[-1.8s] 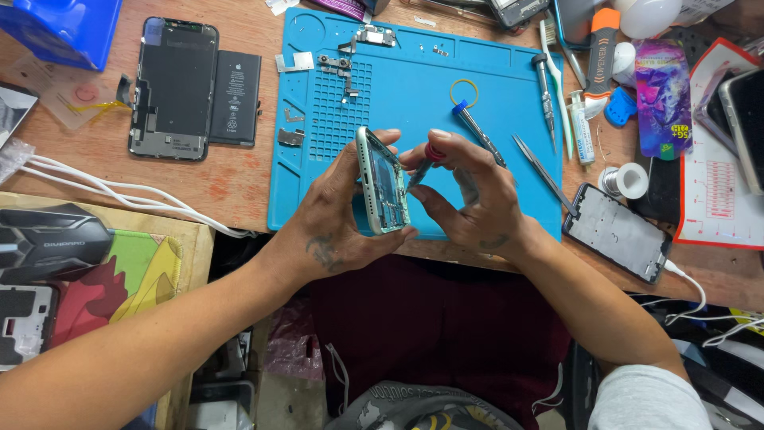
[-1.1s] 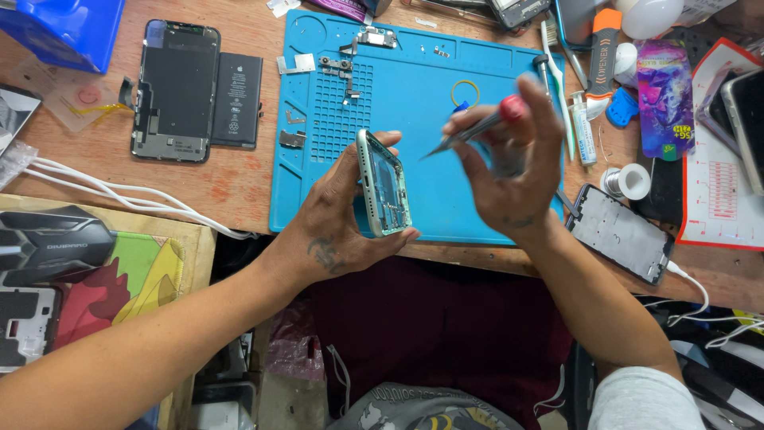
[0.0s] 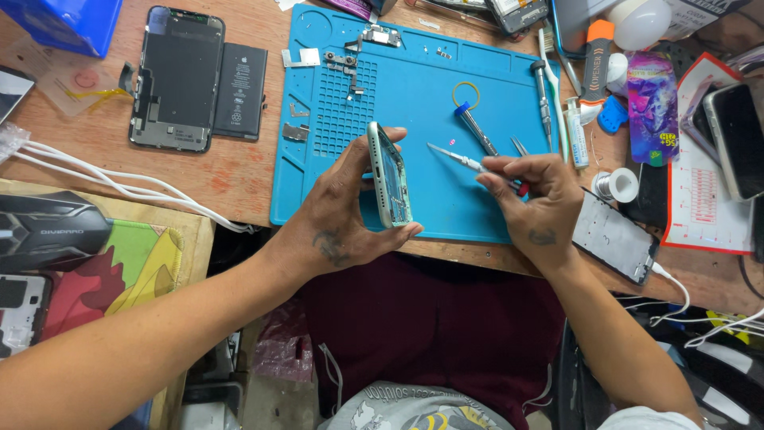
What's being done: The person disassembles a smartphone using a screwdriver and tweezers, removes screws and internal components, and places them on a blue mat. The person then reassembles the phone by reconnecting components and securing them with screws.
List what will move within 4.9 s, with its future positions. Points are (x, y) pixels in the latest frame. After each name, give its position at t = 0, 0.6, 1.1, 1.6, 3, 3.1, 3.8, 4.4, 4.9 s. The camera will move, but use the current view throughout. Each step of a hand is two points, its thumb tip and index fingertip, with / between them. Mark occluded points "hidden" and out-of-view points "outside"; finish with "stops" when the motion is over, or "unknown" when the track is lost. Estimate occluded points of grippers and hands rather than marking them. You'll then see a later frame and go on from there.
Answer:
red-capped precision screwdriver: (479, 167) (456, 180) (419, 168) (419, 168) (419, 168) (419, 168) (492, 154) (408, 171) (408, 171)
right hand: (485, 175)/(508, 166) (454, 186)/(464, 160) (422, 158)/(422, 149) (425, 119)/(432, 115) (473, 125)/(479, 107) (476, 153)/(481, 131) (490, 149)/(505, 136) (414, 175)/(439, 131) (410, 177)/(430, 134)

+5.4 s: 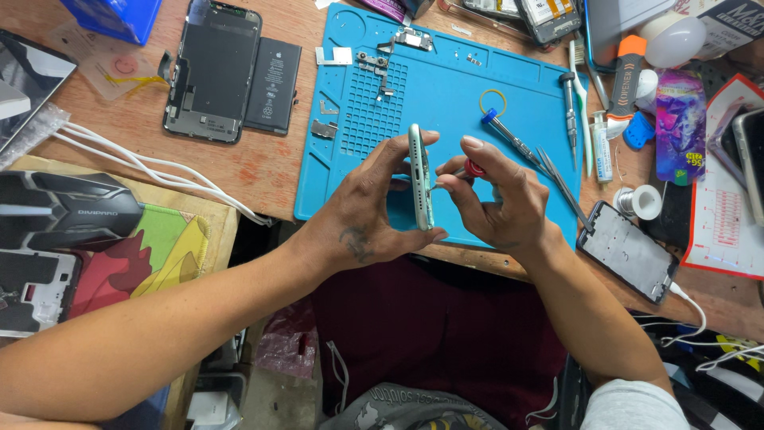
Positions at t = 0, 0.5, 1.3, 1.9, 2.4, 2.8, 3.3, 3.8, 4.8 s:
right hand: (442, 180)/(468, 140) (427, 188)/(449, 140) (445, 180)/(456, 133) (449, 183)/(459, 146) (440, 192)/(452, 156) (448, 184)/(461, 149) (452, 178)/(471, 141) (447, 180)/(466, 143) (446, 180)/(470, 144)

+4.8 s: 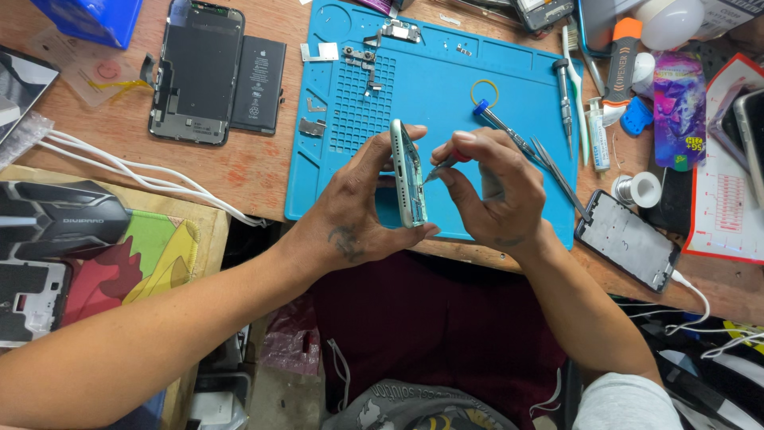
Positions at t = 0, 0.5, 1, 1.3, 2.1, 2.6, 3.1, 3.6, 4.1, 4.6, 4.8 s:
red-capped precision screwdriver: (443, 165) (443, 165) (443, 166) (442, 165) (447, 161) (461, 141) (466, 133) (505, 116) (487, 164) (458, 156) (458, 156)
right hand: (437, 175)/(458, 137) (436, 176)/(455, 139) (435, 178)/(451, 142) (435, 180)/(445, 143) (442, 175)/(462, 140) (453, 147)/(483, 99) (463, 126)/(493, 75) (512, 109)/(558, 79) (501, 174)/(532, 158) (460, 138)/(461, 126) (444, 135)/(444, 125)

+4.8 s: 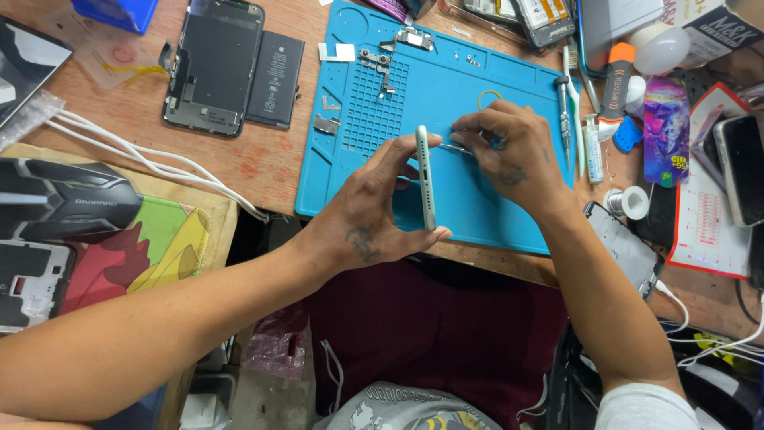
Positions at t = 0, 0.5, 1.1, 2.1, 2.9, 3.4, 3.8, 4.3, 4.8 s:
opened mint-green phone housing: (426, 178) (427, 177) (431, 181) (451, 218) (448, 196) (440, 197) (439, 198) (440, 204) (447, 209)
red-capped precision screwdriver: (466, 150) (466, 150) (466, 150) (466, 150) (466, 150) (523, 155) (551, 147) (545, 113) (557, 85)
left hand: (451, 235)/(443, 139) (449, 237)/(440, 139) (448, 242)/(441, 142) (457, 271)/(471, 215) (432, 198)/(436, 157) (432, 195)/(424, 174) (427, 205)/(422, 181) (444, 250)/(422, 199) (414, 283)/(433, 206)
right hand: (455, 137)/(456, 127) (461, 114)/(468, 112) (466, 43)/(466, 45) (498, 190)/(480, 152) (510, 130)/(501, 124) (510, 172)/(519, 159) (524, 161)/(536, 152) (517, 127)/(532, 116) (525, 100)/(542, 88)

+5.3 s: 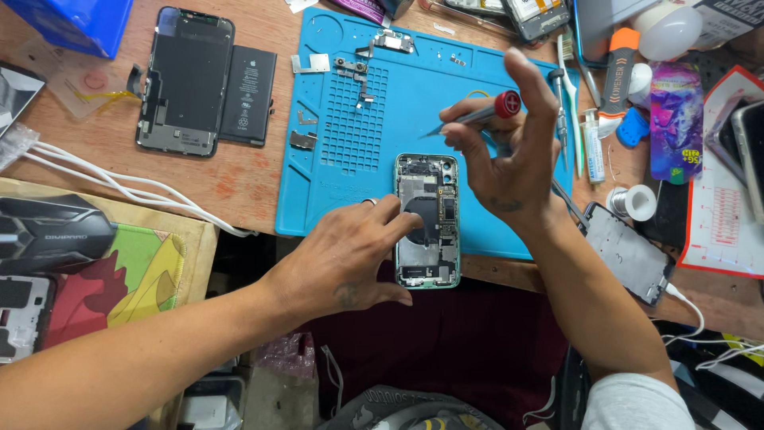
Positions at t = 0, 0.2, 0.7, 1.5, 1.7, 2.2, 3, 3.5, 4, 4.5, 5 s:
red-capped precision screwdriver: (475, 117) (452, 132) (447, 133) (440, 143) (426, 152) (442, 141) (439, 138) (442, 133) (456, 127) (446, 133) (437, 142)
left hand: (403, 303)/(413, 222) (405, 303)/(416, 223) (403, 302)/(412, 223) (407, 301)/(413, 224) (408, 302)/(415, 224) (421, 251)/(406, 220) (414, 242)/(401, 220) (406, 219)/(396, 209) (399, 206)/(393, 193) stops
right hand: (446, 128)/(499, 73) (430, 145)/(470, 87) (423, 144)/(457, 90) (408, 156)/(435, 107) (411, 161)/(420, 123) (439, 153)/(450, 107) (432, 147)/(445, 104) (431, 150)/(457, 91) (445, 137)/(478, 83) (435, 140)/(461, 90) (433, 148)/(449, 100)

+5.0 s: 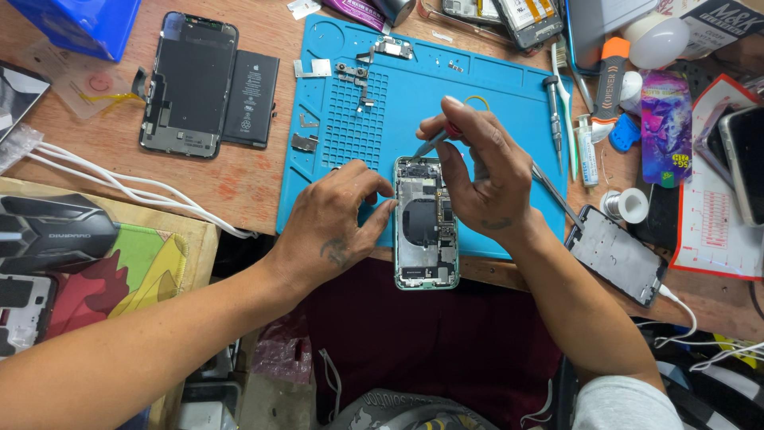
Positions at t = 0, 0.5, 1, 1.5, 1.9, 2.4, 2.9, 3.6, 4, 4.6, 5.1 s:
red-capped precision screwdriver: (434, 142) (447, 133) (439, 138) (431, 145) (446, 139) (438, 142) (435, 144) (442, 138) (439, 139) (433, 138) (432, 139)
left hand: (394, 207)/(385, 196) (391, 201)/(385, 191) (392, 203)/(386, 193) (390, 202)/(384, 196) (389, 201)/(383, 194) (390, 200)/(382, 194) (388, 202)/(382, 195) (390, 201)/(385, 194) (390, 202)/(385, 197) (402, 220)/(388, 196) (402, 219)/(387, 197)
right hand: (430, 148)/(446, 100) (439, 143)/(467, 92) (431, 147)/(454, 95) (423, 158)/(439, 108) (442, 144)/(463, 100) (432, 151)/(448, 106) (422, 159)/(441, 112) (436, 146)/(457, 101) (435, 146)/(459, 103) (428, 145)/(450, 101) (426, 145)/(448, 103)

